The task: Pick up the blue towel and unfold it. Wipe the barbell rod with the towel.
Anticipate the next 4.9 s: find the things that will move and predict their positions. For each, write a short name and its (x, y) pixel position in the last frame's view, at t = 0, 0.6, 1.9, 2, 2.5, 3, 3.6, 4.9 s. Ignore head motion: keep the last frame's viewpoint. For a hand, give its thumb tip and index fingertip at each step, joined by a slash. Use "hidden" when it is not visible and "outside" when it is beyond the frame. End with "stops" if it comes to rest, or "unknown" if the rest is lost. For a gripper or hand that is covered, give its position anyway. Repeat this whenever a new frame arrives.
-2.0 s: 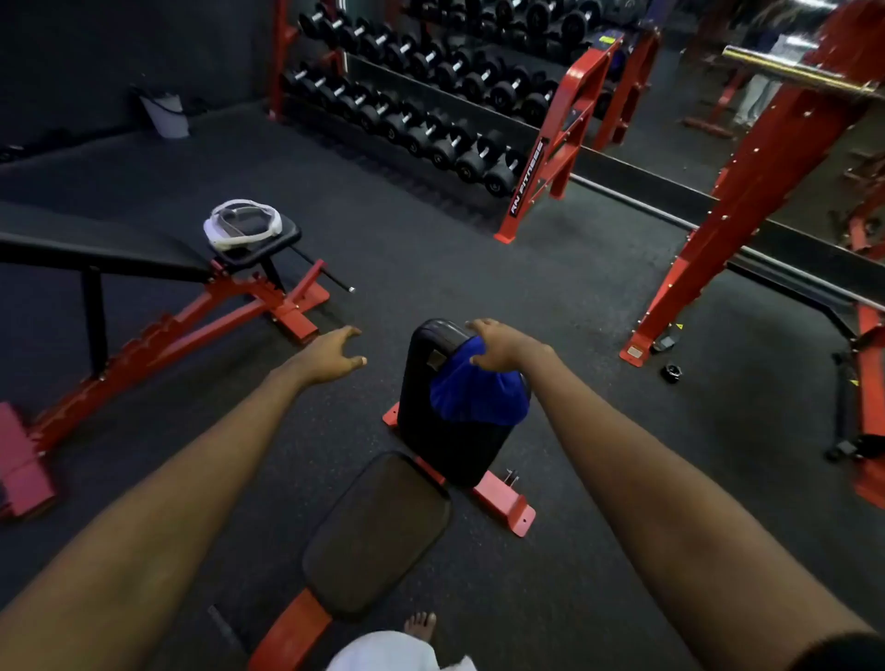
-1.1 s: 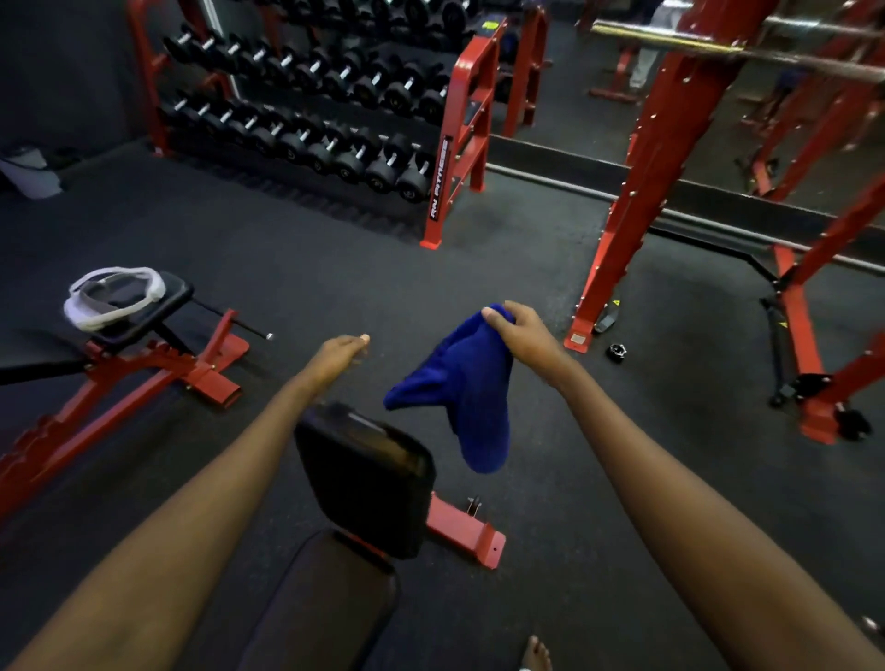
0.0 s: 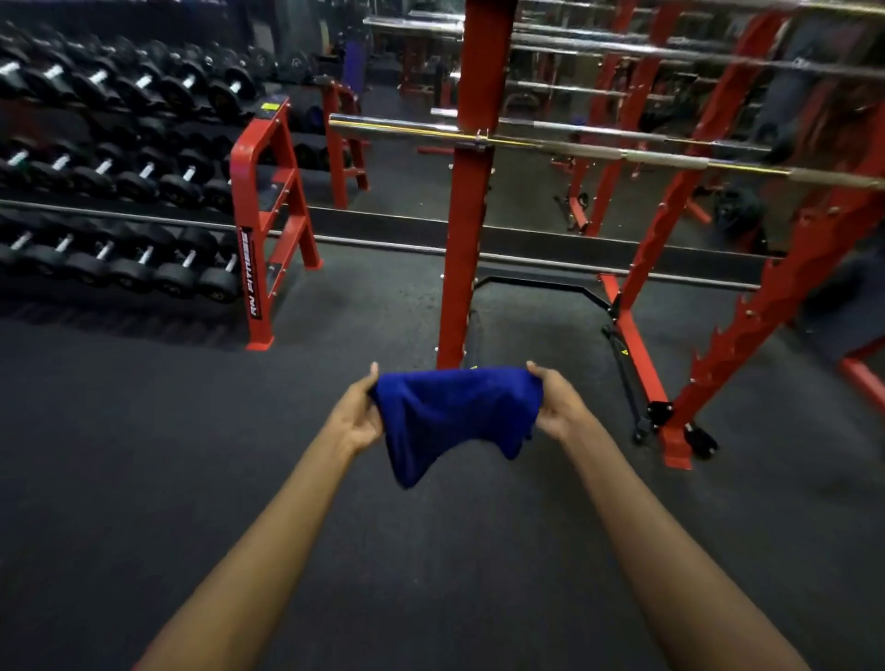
blue towel: (454, 412) (430, 331) (381, 163) (377, 160) (385, 150) (428, 130) (416, 125) hidden
left hand: (383, 368)/(406, 383) (378, 282)/(377, 284) (369, 134)/(369, 148) (375, 123)/(376, 136) (381, 124)/(383, 122) (340, 119)/(342, 113) (337, 116)/(349, 114) unknown
right hand: (519, 365)/(508, 372) (489, 283)/(492, 286) (392, 133)/(397, 149) (384, 122)/(380, 131) (382, 154)/(399, 124) (411, 120)/(433, 109) (415, 106)/(426, 104) unknown

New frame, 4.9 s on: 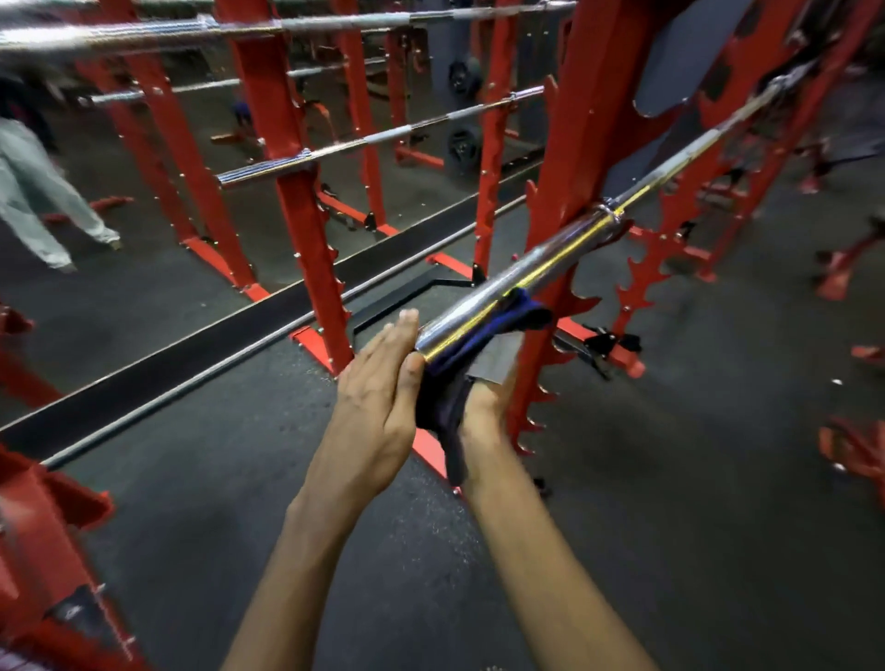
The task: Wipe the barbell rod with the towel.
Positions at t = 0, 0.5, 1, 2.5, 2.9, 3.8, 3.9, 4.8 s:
blue towel: hidden hidden (499, 286) (522, 292) (561, 255) (548, 301) (546, 308) (525, 285)

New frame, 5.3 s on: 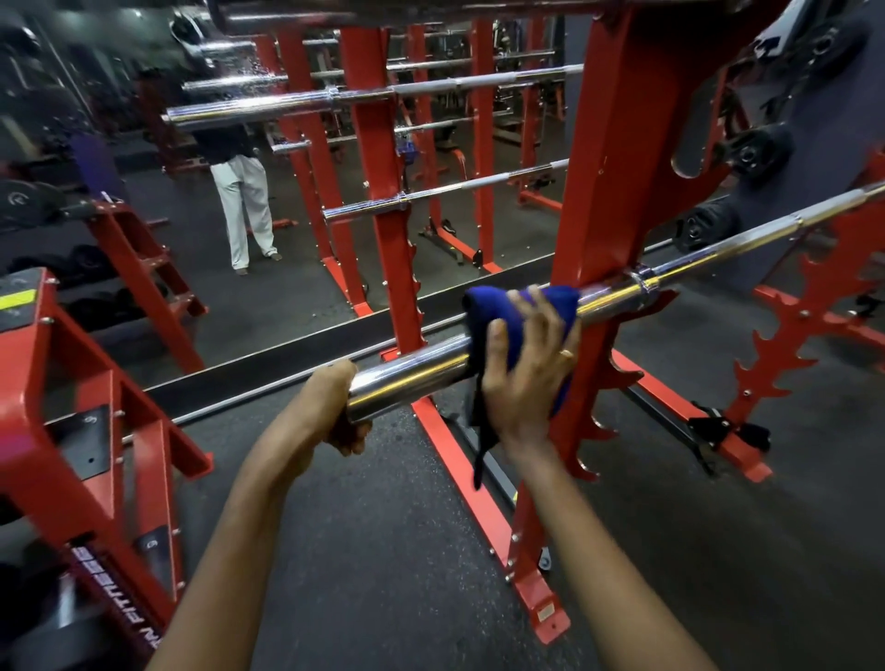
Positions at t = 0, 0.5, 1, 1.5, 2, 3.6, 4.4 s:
blue towel: (514, 343) (581, 326) (436, 377) (413, 386) (419, 439) hidden (592, 327)
left hand: (347, 375)/(370, 400) (352, 402)/(355, 365) (345, 370)/(355, 390) (343, 368)/(369, 364) (350, 383)/(364, 349) (449, 358)/(422, 375) (395, 354)/(396, 351)
right hand: (502, 319)/(513, 297) (599, 293)/(599, 275) (405, 378)/(422, 337) (405, 377)/(464, 353) (473, 407)/(456, 406) unknown

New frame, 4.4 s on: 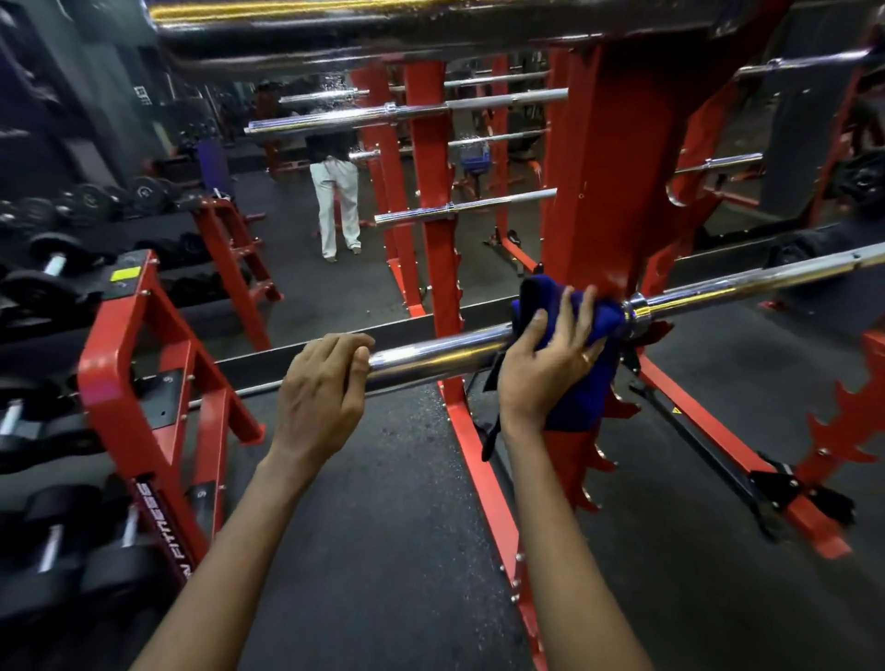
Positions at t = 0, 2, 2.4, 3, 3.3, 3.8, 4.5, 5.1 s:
blue towel: (564, 349) hidden hidden (508, 381) (569, 358) (590, 342) (699, 313) (673, 327)
left hand: (358, 351)/(366, 348) (331, 348)/(341, 368) unknown

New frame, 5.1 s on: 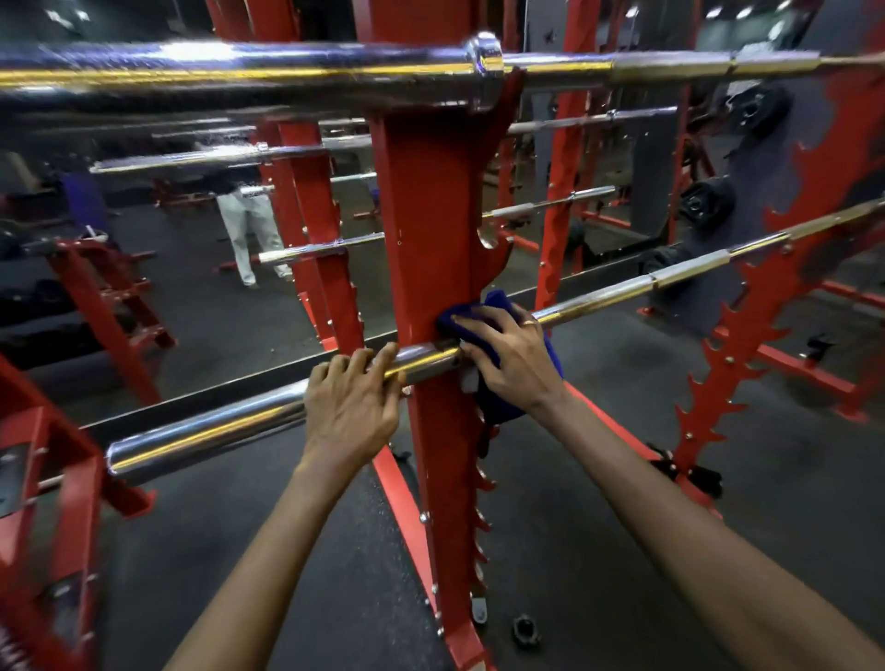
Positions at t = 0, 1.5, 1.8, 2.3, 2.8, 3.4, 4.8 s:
blue towel: (501, 353) (550, 328) (528, 341) (526, 380) (550, 319) (571, 319) (609, 307)
left hand: (397, 376)/(389, 346) (457, 363)/(446, 327) (461, 358)/(448, 324) (459, 362)/(449, 325) (460, 363)/(447, 324) (472, 359)/(451, 323) (530, 329)/(517, 304)
right hand: (466, 343)/(457, 317) (548, 314)/(566, 291) (548, 327)/(556, 324) (553, 360)/(539, 364) (546, 300)/(551, 278) (565, 280)/(561, 288) (620, 291)/(627, 293)

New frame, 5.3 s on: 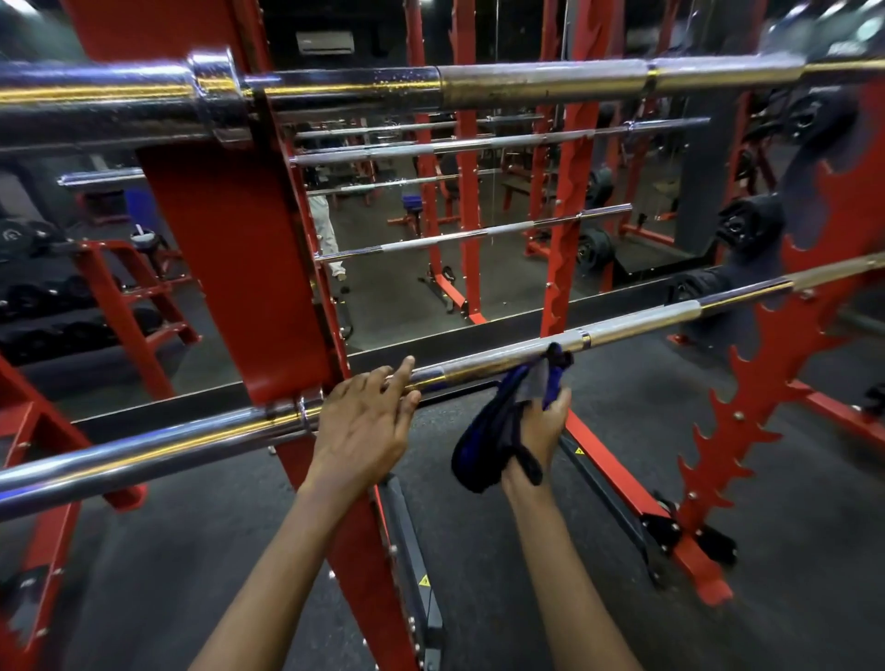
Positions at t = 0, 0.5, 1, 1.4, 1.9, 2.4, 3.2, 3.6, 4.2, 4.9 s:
blue towel: (505, 419) (545, 354) (595, 336) (585, 345) (565, 352) (654, 295) (554, 352) (561, 346) (526, 357) (594, 329)
left hand: (411, 389)/(405, 354) (464, 388)/(454, 344) (467, 377)/(466, 348) (467, 375)/(465, 345) (466, 374)/(465, 345) (467, 375)/(466, 346) (465, 372)/(466, 345) (465, 367)/(461, 348) (468, 363)/(464, 348) (521, 358)/(497, 352)
right hand: (531, 362)/(527, 371) (527, 313)/(540, 306) (592, 307)/(584, 315) (590, 318)/(609, 298) (560, 335)/(612, 319) (602, 299)/(627, 259) (545, 333)/(550, 321) (556, 333)/(574, 309) (573, 346)/(543, 335) (583, 322)/(597, 294)

